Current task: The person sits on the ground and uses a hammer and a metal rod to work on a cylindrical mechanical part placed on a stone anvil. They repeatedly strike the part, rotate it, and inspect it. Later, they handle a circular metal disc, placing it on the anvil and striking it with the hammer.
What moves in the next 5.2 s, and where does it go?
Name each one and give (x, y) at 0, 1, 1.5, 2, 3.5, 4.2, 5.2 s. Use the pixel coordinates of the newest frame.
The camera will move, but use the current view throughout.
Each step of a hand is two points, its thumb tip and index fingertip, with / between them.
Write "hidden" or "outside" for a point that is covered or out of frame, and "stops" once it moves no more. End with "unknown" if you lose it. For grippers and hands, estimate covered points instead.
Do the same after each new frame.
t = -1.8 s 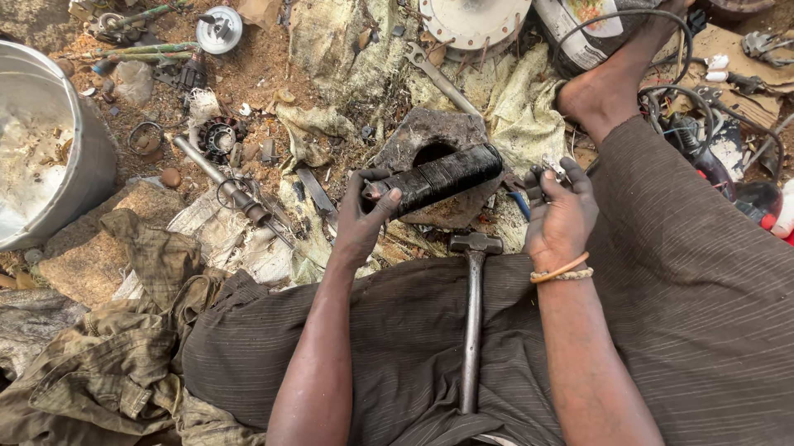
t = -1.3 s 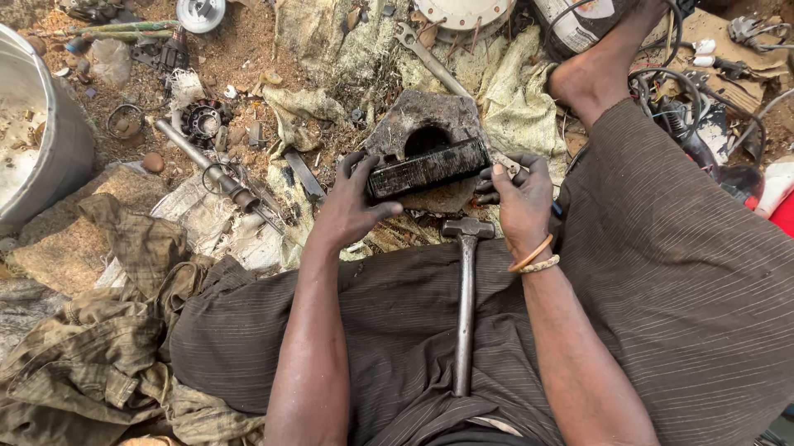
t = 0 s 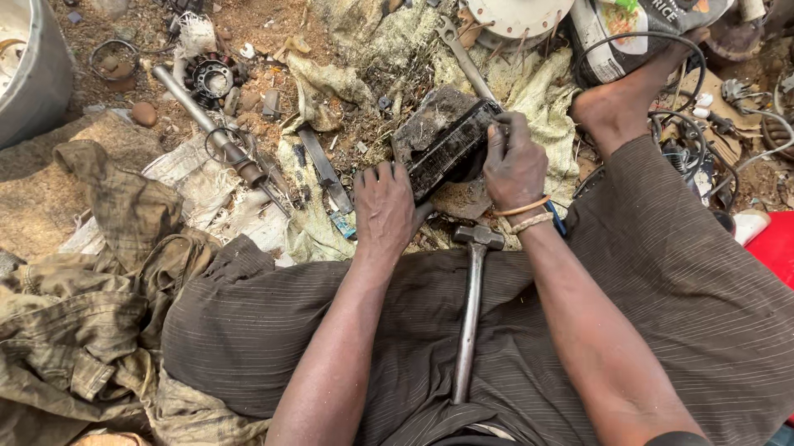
black cylindrical metal part: (449, 151) (450, 151) (447, 146) (436, 143) (447, 147) (495, 177) (521, 177)
small shiny metal piece: hidden hidden (534, 203) (516, 173) hidden hidden hidden
left hand: (435, 209)/(394, 185) (429, 209)/(392, 179) (425, 203)/(392, 170) (409, 214)/(372, 156) (420, 195)/(398, 143) (458, 205)/(456, 149) (539, 218)/(536, 146)
right hand: (488, 128)/(490, 128) (472, 150)/(474, 144) (526, 196)/(529, 179) (516, 175)/(516, 167) (496, 185)/(496, 177) (535, 213)/(542, 138) (562, 214)/(560, 144)

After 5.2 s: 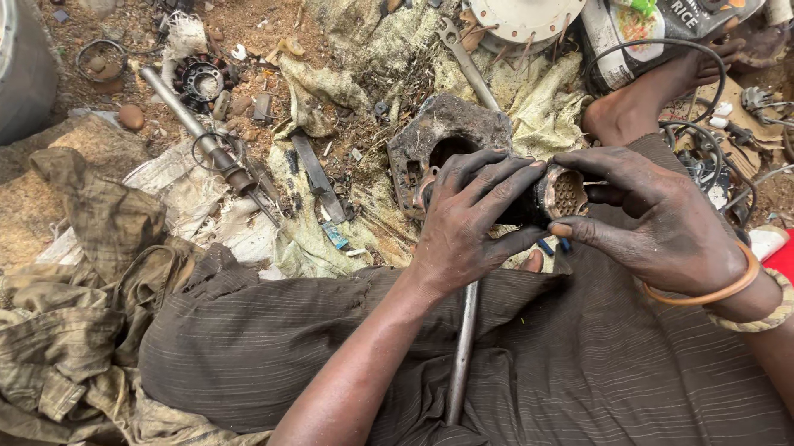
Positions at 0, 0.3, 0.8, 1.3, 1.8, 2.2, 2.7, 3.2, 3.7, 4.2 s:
black cylindrical metal part: (521, 195) (523, 194) (532, 195) (535, 192) (532, 186) (537, 180) (542, 178) (535, 179) (550, 175) (546, 178)
left hand: (540, 238)/(538, 163) (526, 233)/(509, 161) (524, 231)/(512, 169) (527, 230)/(515, 167) (502, 238)/(488, 155) (460, 214)/(451, 158) (480, 206)/(453, 146) (459, 184)/(443, 145) (467, 190)/(458, 148) (468, 213)/(453, 145)
right hand: (564, 236)/(564, 161) (593, 226)/(581, 163) (591, 222)/(595, 153) (599, 218)/(594, 153) (598, 214)/(600, 149) (615, 194)/(619, 149) (614, 191)/(620, 164) (608, 185)/(616, 171) (628, 159)/(620, 176) (628, 156)/(627, 161)

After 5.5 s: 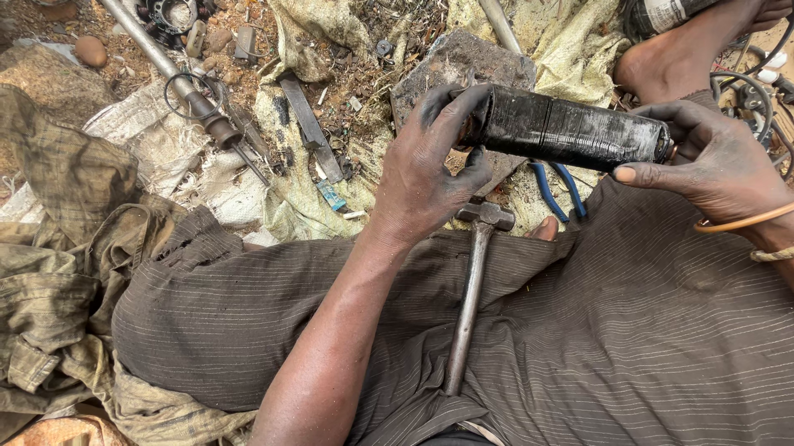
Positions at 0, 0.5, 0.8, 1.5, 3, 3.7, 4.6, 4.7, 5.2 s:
black cylindrical metal part: (564, 130) (498, 128) (492, 152) (484, 171) (471, 152) (473, 170) (507, 158) (506, 159) (514, 151)
left hand: (482, 160)/(484, 89) (427, 143)/(426, 88) (423, 158)/(414, 147) (426, 174)/(408, 128) (480, 180)/(468, 172) (413, 115)/(368, 116) (447, 163)/(422, 148) (447, 158)/(425, 142) (442, 153)/(426, 145)
right hand: (620, 174)/(640, 122) (565, 205)/(577, 122) (565, 206)/(586, 133) (536, 191)/(540, 167) (508, 196)/(532, 164) (503, 208)/(531, 164) (544, 197)/(564, 158) (538, 203)/(566, 160) (554, 191)/(570, 147)

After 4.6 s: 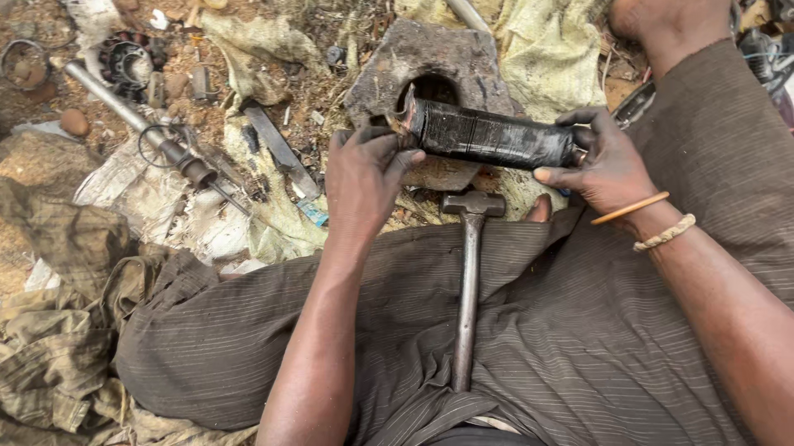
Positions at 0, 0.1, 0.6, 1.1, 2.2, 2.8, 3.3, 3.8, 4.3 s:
black cylindrical metal part: (489, 136) (489, 137) (498, 126) (492, 124) (491, 123) (490, 119) (484, 121) (480, 127) (484, 112)
left hand: (421, 155)/(397, 144) (421, 150)/(399, 136) (417, 144)/(402, 138) (425, 145)/(398, 130) (434, 150)/(392, 79) (438, 144)/(385, 88) (423, 127)/(375, 78) (421, 125)/(376, 72) (421, 129)/(400, 98)
right hand: (537, 170)/(557, 121) (533, 177)/(559, 124) (547, 162)/(559, 109) (544, 159)/(558, 109) (541, 161)/(558, 109) (541, 157)/(560, 105) (562, 130)/(560, 130) (557, 132)/(542, 154) (558, 123)/(560, 125)

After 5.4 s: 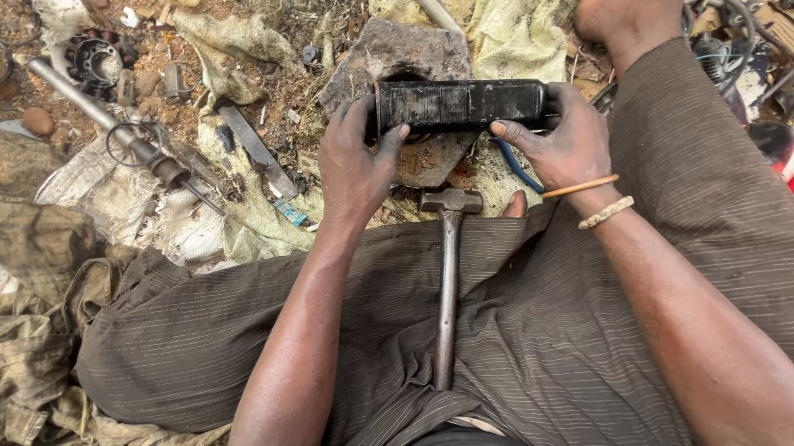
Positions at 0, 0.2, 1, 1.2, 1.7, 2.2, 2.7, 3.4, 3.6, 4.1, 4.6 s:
olive checked cloth: (50, 322) (50, 322) (50, 322) (50, 322) (2, 385) (25, 314) (127, 276) (138, 279) (138, 272) stops
pale yellow sack scrap: (230, 47) (230, 47) (230, 47) (230, 47) (230, 47) (230, 47) (230, 47) (212, 35) (217, 32) (254, 21) (223, 41)
left hand: (407, 129)/(379, 103) (406, 129)/(377, 103) (370, 110)/(332, 72) (73, 173)/outside outside outside (121, 249)/(71, 254) (130, 249)/(67, 248) (128, 248)/(65, 245) (144, 248)/(84, 250) (135, 250)/(79, 251)
right hand: (493, 131)/(534, 102) (498, 126)/(529, 94) (538, 130)/(576, 51) (552, 80)/(595, 26) (311, 254)/(248, 181) outside/(93, 393) (266, 133)/(281, 109) (237, 65)/(235, 60) (240, 66)/(236, 57) (225, 50)/(222, 40) (253, 44)/(251, 32)

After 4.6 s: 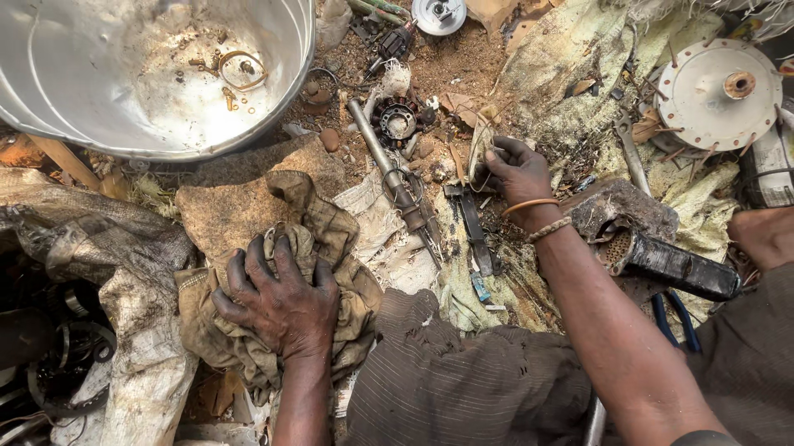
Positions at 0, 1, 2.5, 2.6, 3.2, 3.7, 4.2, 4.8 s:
olive checked cloth: (283, 279) (292, 262) outside outside hidden hidden hidden hidden
left hand: (317, 265)/(282, 249) (323, 236)/(295, 216) outside outside outside outside (502, 175)/(497, 156) (435, 179)/(425, 160)
right hand: (491, 153)/(489, 144) (385, 239)/(367, 223) (747, 432)/(724, 381) (703, 404)/(680, 372) outside/(788, 326) outside (637, 338)/(626, 327) (465, 268)/(488, 264)

